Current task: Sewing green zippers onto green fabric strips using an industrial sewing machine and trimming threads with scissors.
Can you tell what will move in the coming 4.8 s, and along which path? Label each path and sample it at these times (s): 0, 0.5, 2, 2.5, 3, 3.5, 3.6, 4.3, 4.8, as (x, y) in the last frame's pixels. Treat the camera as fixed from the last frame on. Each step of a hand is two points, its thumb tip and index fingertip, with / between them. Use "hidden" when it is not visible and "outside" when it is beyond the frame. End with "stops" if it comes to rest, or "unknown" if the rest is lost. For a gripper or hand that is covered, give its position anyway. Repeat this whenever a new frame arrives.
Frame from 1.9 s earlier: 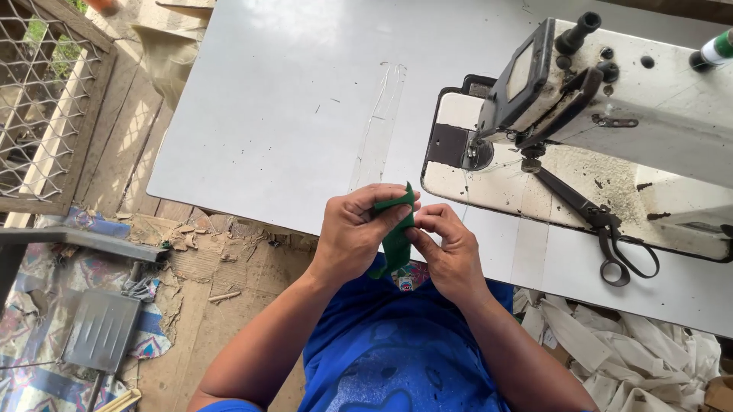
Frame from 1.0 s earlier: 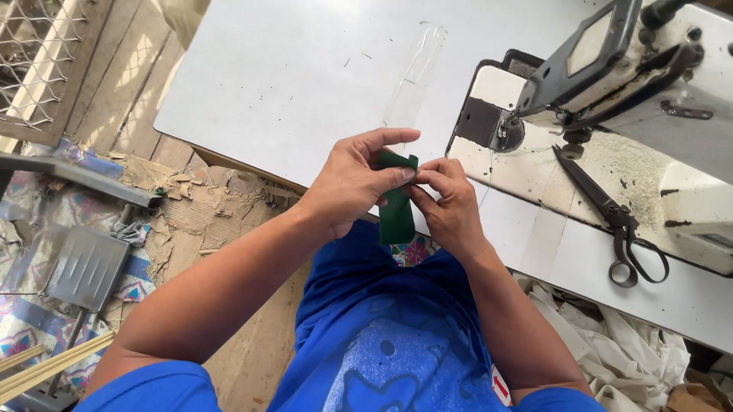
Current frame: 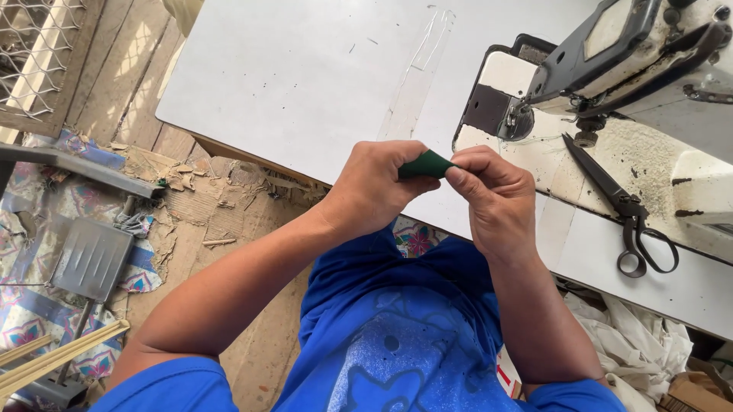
green fabric strip: (424, 166) (419, 176) (411, 134) (415, 137) (397, 99) (398, 102) (394, 103) (403, 114) (411, 121)
left hand: (433, 182)/(439, 163) (424, 187)/(434, 178) (478, 169)/(487, 161) (482, 171)/(499, 148) (485, 172)/(486, 159) (480, 166)/(488, 160) (482, 165)/(486, 165) (496, 153)/(491, 150) (485, 171)/(485, 167)
right hand: (452, 167)/(452, 166) (441, 182)/(436, 193) (507, 171)/(504, 170) (507, 165)/(503, 166) (489, 193)/(503, 176) (520, 186)/(525, 165) (520, 186)/(521, 164) (503, 185)/(489, 176) (476, 201)/(492, 167)

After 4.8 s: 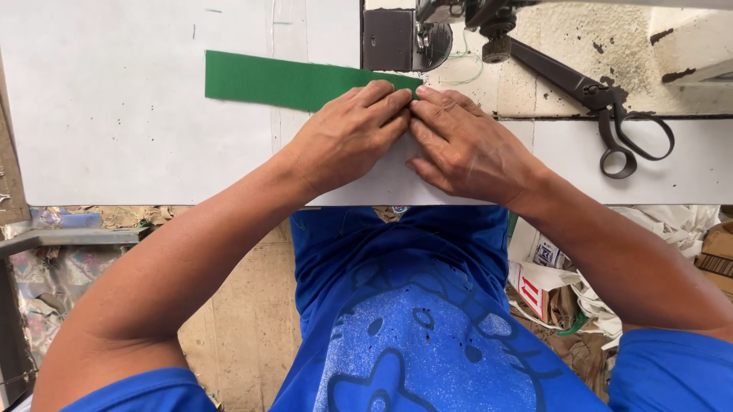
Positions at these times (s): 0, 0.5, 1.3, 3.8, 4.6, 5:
green fabric strip: (312, 85) (311, 60) (327, 43) (308, 49) stops
green zipper: hidden hidden hidden hidden (352, 276) (411, 225)
left hand: (399, 126)/(398, 120) (407, 92)/(406, 85) (396, 74)/(400, 67) unknown
right hand: (406, 160)/(409, 115) (413, 131)/(422, 84) (410, 130)/(422, 83) (453, 91)/(451, 80) (462, 236)/(465, 234) (465, 159)/(459, 169)

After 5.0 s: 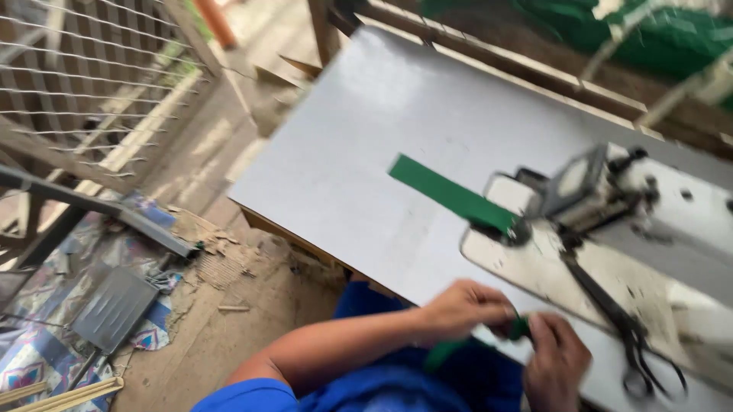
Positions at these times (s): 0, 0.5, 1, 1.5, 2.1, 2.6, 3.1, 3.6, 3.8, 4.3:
green zipper: (475, 338) (517, 329) (522, 301) (508, 309) (510, 299) (505, 292) (507, 285) (503, 286) (502, 289) (495, 291)
left hand: (508, 306)/(511, 315) (514, 285)/(512, 302) (501, 239)/(503, 237) (501, 234)/(499, 237) (506, 236)/(501, 238) (509, 233)/(500, 234) (506, 234)/(507, 232) (506, 233)/(509, 232) (505, 234)/(508, 234) (502, 239)/(499, 239)
right hand: (533, 309)/(526, 314) (533, 306)/(532, 287) (526, 262)/(521, 260) (527, 274)/(515, 258) (518, 265)/(517, 258) (516, 259)/(515, 254) (511, 254)/(511, 252) (513, 252)/(513, 250) (512, 250)/(514, 249) (512, 258)/(512, 244)

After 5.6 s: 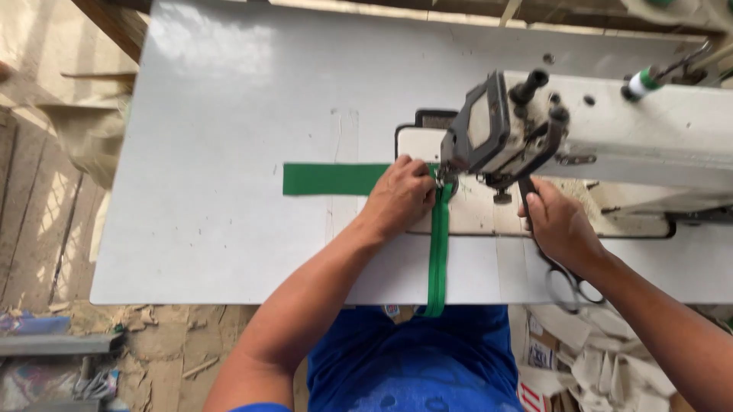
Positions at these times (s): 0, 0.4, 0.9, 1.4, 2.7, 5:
black scissors: (547, 243) (460, 276) (450, 267) (446, 264) (509, 252) (553, 219)
left hand: (433, 190)/(430, 191) (429, 191)/(427, 192) (429, 190)/(427, 193) (430, 191)/(428, 192) (430, 191)/(437, 194) (424, 187)/(444, 184)
right hand: (526, 197)/(517, 191) (446, 223)/(449, 230) (437, 213)/(442, 222) (437, 212)/(441, 219) (501, 199)/(507, 206) unknown

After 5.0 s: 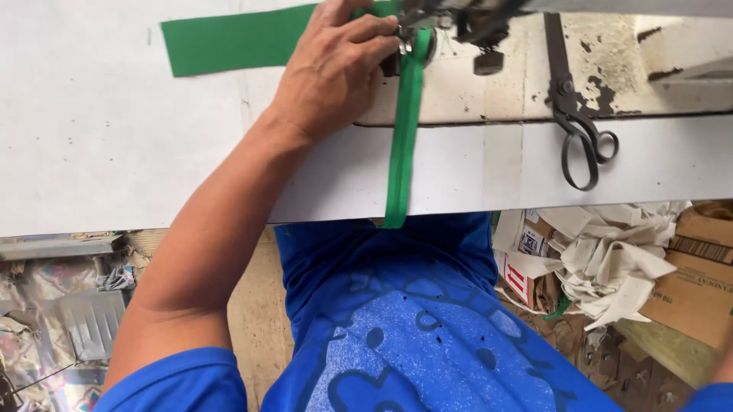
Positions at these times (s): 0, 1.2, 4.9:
green fabric strip: (275, 38) (297, 183) (310, 163)
left hand: (373, 52)/(404, 44) (376, 57)/(368, 70) (387, 82)/(396, 93)

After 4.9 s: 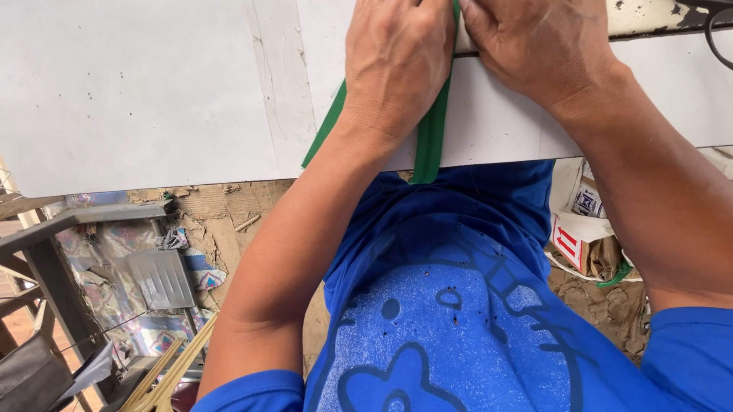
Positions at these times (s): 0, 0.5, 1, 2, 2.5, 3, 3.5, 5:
green fabric strip: (334, 112) (335, 108) (357, 98) (412, 75) (411, 80) (420, 73) (411, 61) (422, 47)
green zipper: hidden (440, 106) (448, 104) (450, 67) (439, 51) (447, 38) (450, 67) (449, 92)
left hand: (422, 2)/(435, 16) (431, 1)/(440, 8) (441, 30)/(444, 19) (429, 106)/(389, 13) (424, 121)/outside (432, 128)/(410, 38) (386, 14)/outside outside

